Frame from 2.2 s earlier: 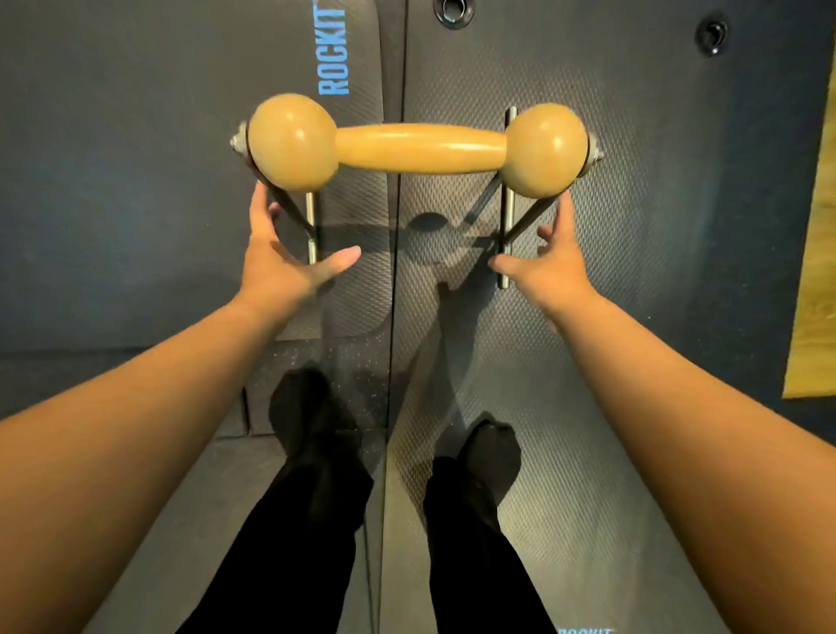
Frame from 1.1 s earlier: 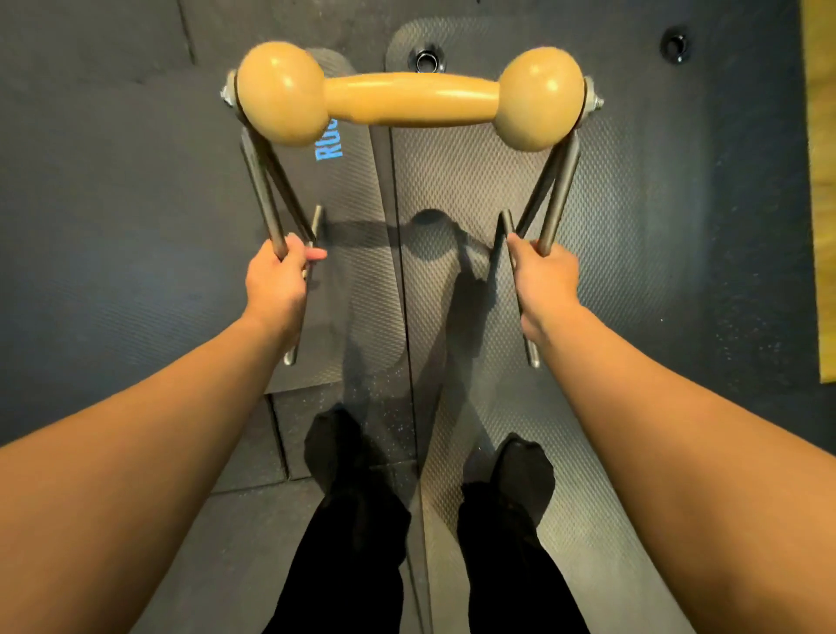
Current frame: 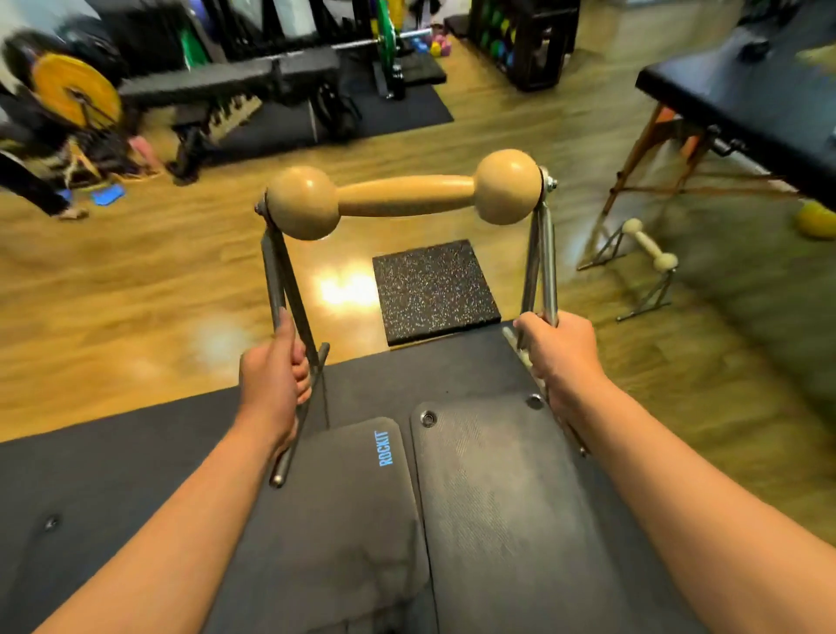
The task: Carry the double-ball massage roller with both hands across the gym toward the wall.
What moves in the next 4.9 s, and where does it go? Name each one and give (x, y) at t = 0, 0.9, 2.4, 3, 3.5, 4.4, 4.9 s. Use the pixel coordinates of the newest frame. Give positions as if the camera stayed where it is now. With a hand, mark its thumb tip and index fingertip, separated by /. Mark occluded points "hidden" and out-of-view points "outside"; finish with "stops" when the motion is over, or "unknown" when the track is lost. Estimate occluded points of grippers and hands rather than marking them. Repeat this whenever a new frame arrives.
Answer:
wooden double-ball massage roller on metal stand: (406, 196) hidden hidden hidden outside outside outside

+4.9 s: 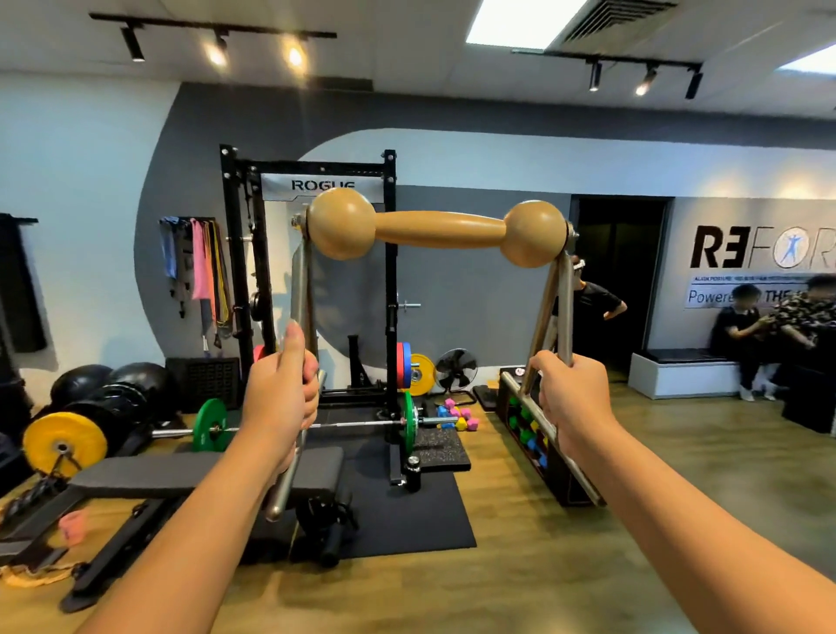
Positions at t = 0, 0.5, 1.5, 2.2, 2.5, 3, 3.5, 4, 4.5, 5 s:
wooden double-ball massage roller on metal stand: (440, 230) (379, 225) (154, 242) outside outside outside outside outside outside outside
left hand: (295, 319)/(308, 378) (287, 287)/(301, 327) (80, 288)/(97, 316) outside outside outside outside outside outside outside
right hand: (533, 358)/(546, 368) (448, 311)/(454, 315) (219, 297)/(221, 306) (33, 298)/(34, 306) outside outside outside outside outside outside

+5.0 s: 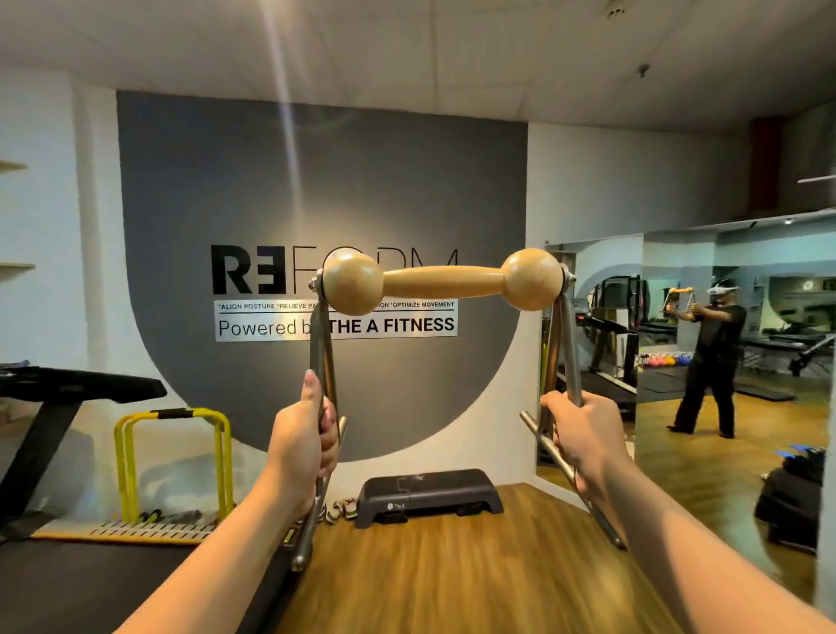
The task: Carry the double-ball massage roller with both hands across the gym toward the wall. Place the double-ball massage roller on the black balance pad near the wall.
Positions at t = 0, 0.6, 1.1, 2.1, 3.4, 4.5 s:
wooden double-ball massage roller on metal stand: (443, 281) (433, 288) (437, 295) (430, 325) (413, 390) (407, 447)
left hand: (315, 366)/(331, 419) (367, 330)/(373, 356) (393, 327)/(398, 344) (397, 343)/(405, 355) (389, 409)/(392, 409) (385, 468)/(388, 466)
right hand: (540, 392)/(540, 410) (485, 349)/(486, 355) (474, 337)/(473, 344) (454, 352)/(454, 359) (431, 411)/(431, 412) (425, 466)/(425, 470)

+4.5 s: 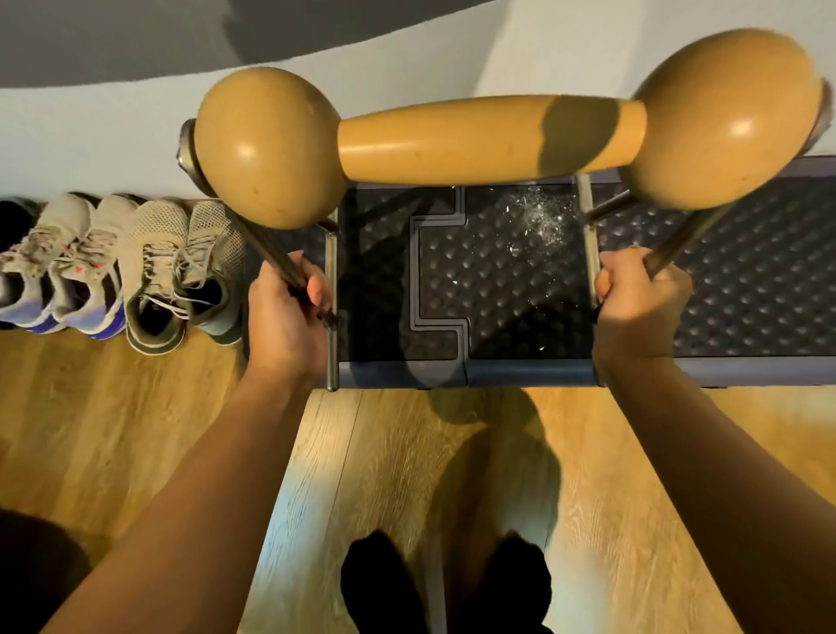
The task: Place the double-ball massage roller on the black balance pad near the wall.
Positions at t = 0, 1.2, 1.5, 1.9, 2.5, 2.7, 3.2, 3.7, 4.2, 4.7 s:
wooden double-ball massage roller on metal stand: (490, 139) (484, 189) (484, 189) (484, 189) hidden hidden hidden hidden hidden hidden
left hand: (297, 254)/(310, 280) (310, 339)/(322, 330) (5, 269)/(160, 312) unknown
right hand: (607, 259)/(598, 297) (562, 325)/(559, 335) (212, 175)/(222, 244) unknown

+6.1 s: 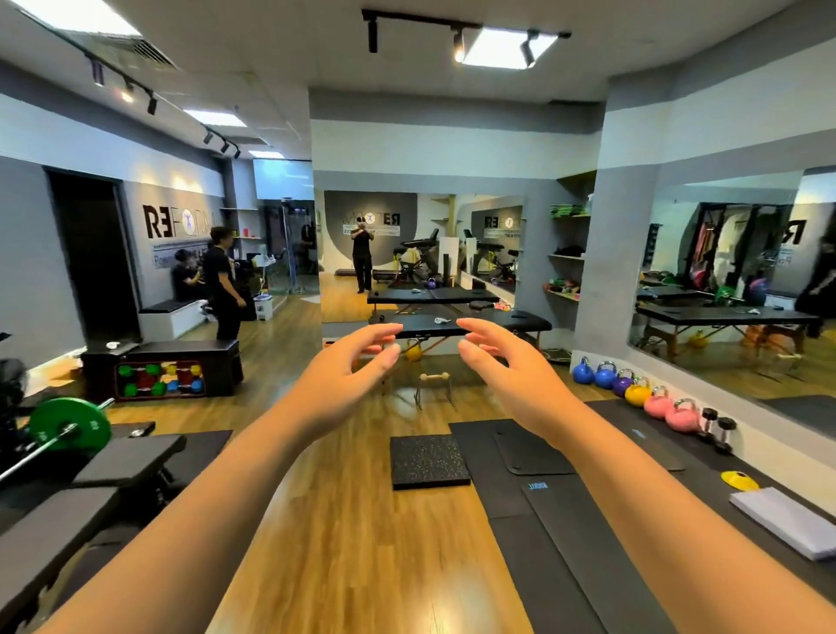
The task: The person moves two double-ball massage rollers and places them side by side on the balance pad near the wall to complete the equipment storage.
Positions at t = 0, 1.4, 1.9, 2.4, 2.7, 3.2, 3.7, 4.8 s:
left hand: (392, 342)/(400, 321) (352, 266)/(355, 261) (352, 259)/(354, 255) (360, 259)/(361, 254) (372, 258)/(374, 254) (396, 271)/(399, 267) (414, 272)/(417, 269) (446, 291)/(450, 289)
right hand: (461, 335)/(456, 312) (373, 262)/(376, 255) (372, 255)/(373, 249) (369, 257)/(372, 253) (377, 255)/(382, 252) (401, 266)/(406, 263) (420, 268)/(425, 266) (451, 288)/(456, 288)

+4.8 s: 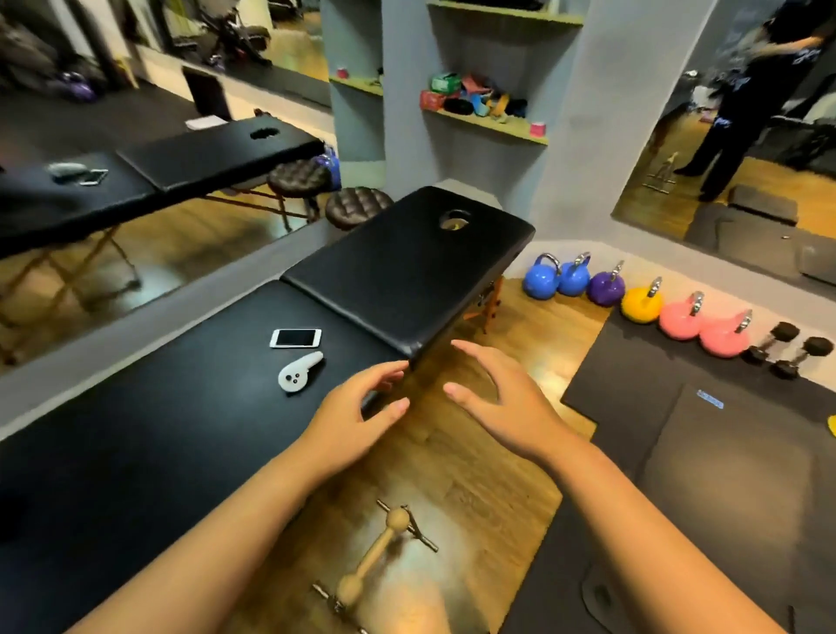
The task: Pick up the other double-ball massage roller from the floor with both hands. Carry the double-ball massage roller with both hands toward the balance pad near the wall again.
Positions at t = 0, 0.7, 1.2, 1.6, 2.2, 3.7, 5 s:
wooden double-ball massage roller on metal stand: (375, 553) (375, 553) (375, 553) (375, 553) (365, 547) (283, 619) hidden
left hand: (408, 397)/(409, 361) (404, 517)/(359, 486) (413, 548)/(382, 545) (406, 604)/(380, 611) (354, 603)/(347, 609) outside unknown
right hand: (446, 379)/(450, 337) (410, 469)/(389, 435) (411, 512)/(395, 482) (422, 542)/(414, 508) (401, 542)/(408, 527) (387, 548)/(397, 551) unknown

